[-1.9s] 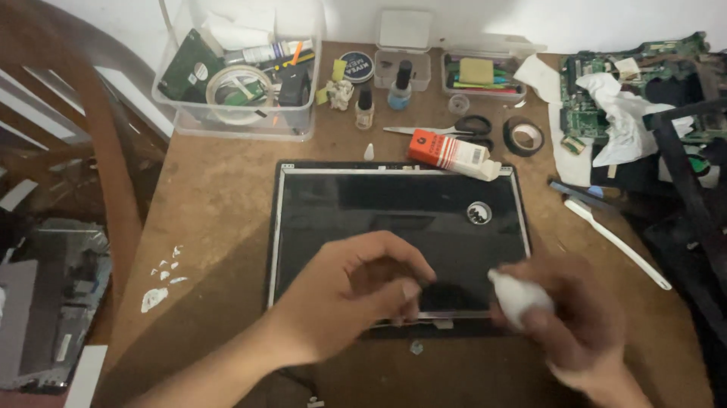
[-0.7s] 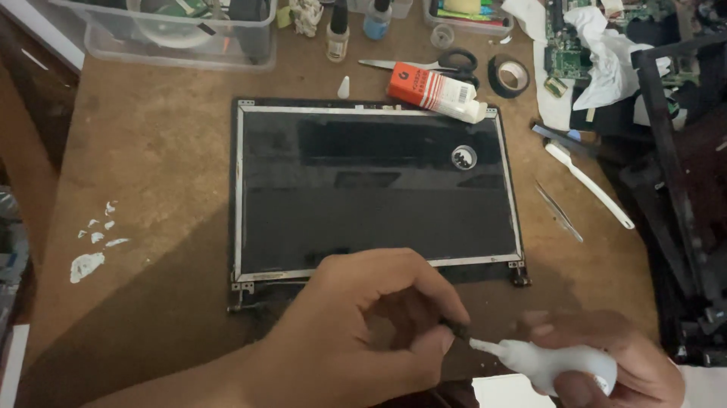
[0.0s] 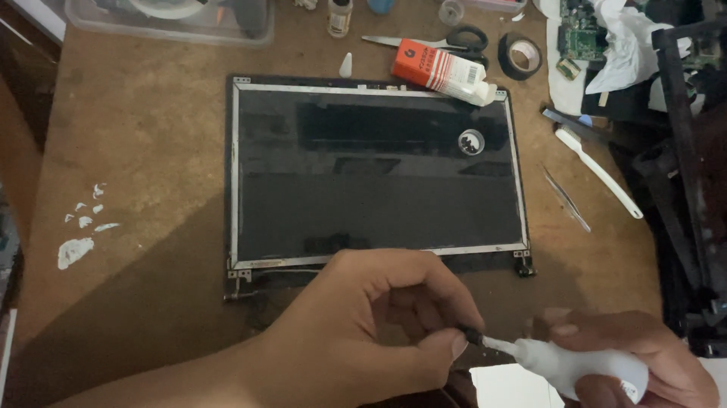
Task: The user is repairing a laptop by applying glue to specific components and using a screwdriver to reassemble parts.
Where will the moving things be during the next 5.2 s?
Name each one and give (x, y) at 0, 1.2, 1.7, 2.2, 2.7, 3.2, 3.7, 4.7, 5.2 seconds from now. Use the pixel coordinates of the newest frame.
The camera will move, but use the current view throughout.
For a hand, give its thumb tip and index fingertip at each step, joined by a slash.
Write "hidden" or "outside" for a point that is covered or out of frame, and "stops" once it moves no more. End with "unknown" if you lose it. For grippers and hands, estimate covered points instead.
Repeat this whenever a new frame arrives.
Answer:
white glue bottle: (577, 368) hidden hidden hidden (646, 338) (648, 334) (677, 333) (710, 296) (668, 256)
small black plastic piece: (471, 335) (476, 340) (482, 361) (466, 343) (441, 317) (405, 293) hidden hidden hidden
left hand: (457, 346)/(471, 333) (454, 341)/(474, 336) (463, 358)/(469, 347) (451, 334)/(476, 340) (427, 317)/(443, 305) (404, 330)/(445, 290) (380, 308)/(391, 278) (550, 305)/(533, 272) (544, 299)/(551, 281)

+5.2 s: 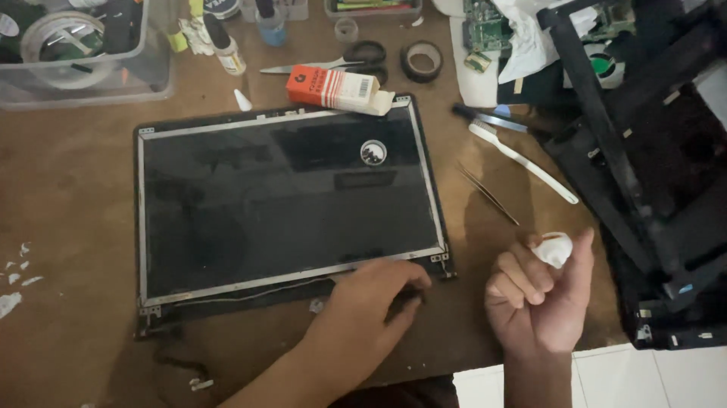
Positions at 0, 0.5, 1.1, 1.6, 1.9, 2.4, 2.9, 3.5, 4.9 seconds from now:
small black plastic piece: hidden (434, 277) (434, 279) (432, 276) (430, 278) (430, 278) (431, 281) (432, 284) (405, 285)
left hand: (419, 306)/(423, 289) (422, 284)/(420, 275) (422, 284)/(416, 274) (420, 287)/(418, 278) (420, 287)/(419, 279) (416, 292)/(418, 282) (424, 291)/(425, 281) (420, 289)/(427, 277) (390, 297)/(391, 285)

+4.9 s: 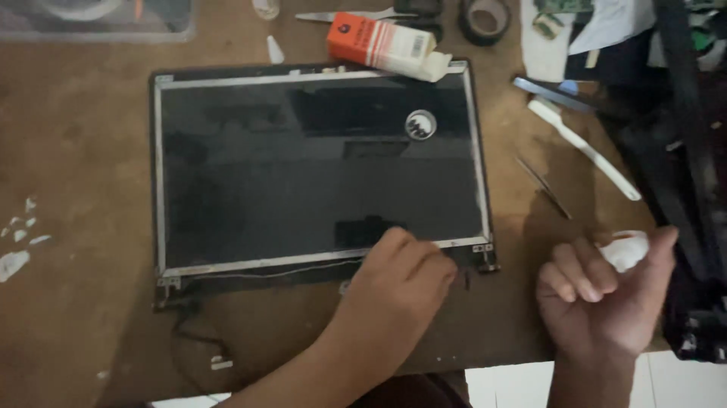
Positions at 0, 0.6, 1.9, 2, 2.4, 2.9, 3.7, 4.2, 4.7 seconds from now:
white glue bottle: (625, 250) (640, 373) outside outside outside outside outside outside outside
small black plastic piece: (466, 278) (499, 397) (498, 395) (500, 402) (500, 402) (507, 404) outside outside outside
left hand: (446, 289)/(449, 276) (467, 388)/(477, 359) (468, 376)/(472, 353) (469, 383)/(474, 356) (468, 385)/(472, 359) (475, 386)/(478, 363) (492, 394)/(498, 372) (499, 398)/(511, 377) (510, 401)/(522, 386)
right hand: (683, 241)/(620, 260) outside/(593, 340) unknown

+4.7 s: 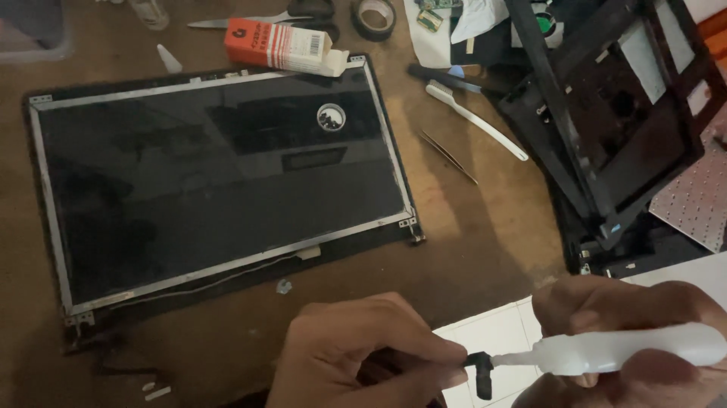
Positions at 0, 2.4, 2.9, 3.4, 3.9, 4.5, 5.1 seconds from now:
white glue bottle: (622, 349) hidden (656, 406) (655, 396) (640, 367) (543, 287) (524, 333)
small black plastic piece: (482, 372) (514, 377) (513, 375) (508, 370) (507, 365) (384, 307) (334, 290)
left hand: (445, 369)/(452, 352) (479, 385)/(478, 370) (471, 387)/(476, 367) (468, 383)/(470, 362) (473, 375)/(469, 359) (377, 315)/(374, 298) (322, 295)/(323, 278)

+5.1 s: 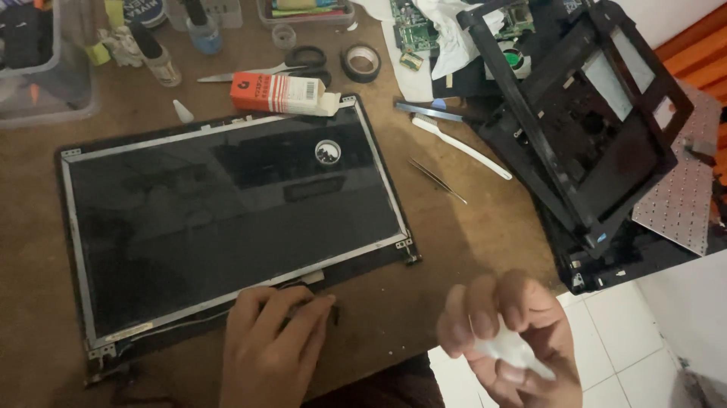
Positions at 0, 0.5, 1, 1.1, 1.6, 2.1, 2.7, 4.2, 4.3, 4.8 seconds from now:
white glue bottle: (509, 347) (395, 350) (292, 339) (284, 333) (305, 294) (295, 301) (300, 279) (238, 272) (235, 273) (258, 254)
small black plastic piece: (335, 314) hidden hidden hidden hidden hidden hidden (313, 334) stops
metal tweezers: (438, 181) (438, 181) (438, 181) (438, 181) (418, 304) (305, 314) (290, 290) (242, 253) (237, 255) (238, 262)
left hand: (324, 319)/(325, 303) (385, 368)/(364, 302) (313, 342)/(313, 325) (299, 340)/(300, 324) (308, 311)/(310, 289) (307, 314)/(295, 298) (308, 293)/(293, 282) (258, 241)/(273, 258) (257, 243)/(278, 252) (257, 247)/(275, 271)
right hand: (510, 363)/(515, 324) (412, 367)/(421, 341) (430, 214)/(440, 196) (432, 197)/(445, 181) (412, 278)/(414, 262) (346, 305)/(354, 303) (333, 283)/(341, 280) (304, 247)/(302, 237) (301, 247)/(301, 237) (299, 257)/(293, 240)

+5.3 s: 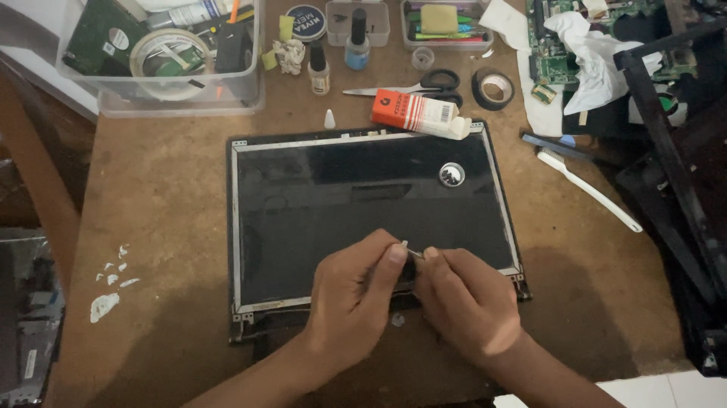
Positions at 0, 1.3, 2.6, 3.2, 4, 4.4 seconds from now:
white glue bottle: (386, 261) (388, 296) (351, 269) (347, 229) (345, 233) (350, 240)
metal tweezers: (417, 255) (428, 310) hidden hidden (542, 189) (542, 189)
left hand: (399, 247)/(399, 278) (386, 302)/(391, 292) (361, 274)/(368, 255) (362, 231)/(362, 213) (350, 223)/(357, 238) (355, 224)/(359, 238)
right hand: (418, 265)/(428, 252) (433, 312)/(454, 292) (558, 208)/(567, 192) (434, 107)/(433, 91) (472, 41)/(467, 22) (434, 26)/(429, 19)

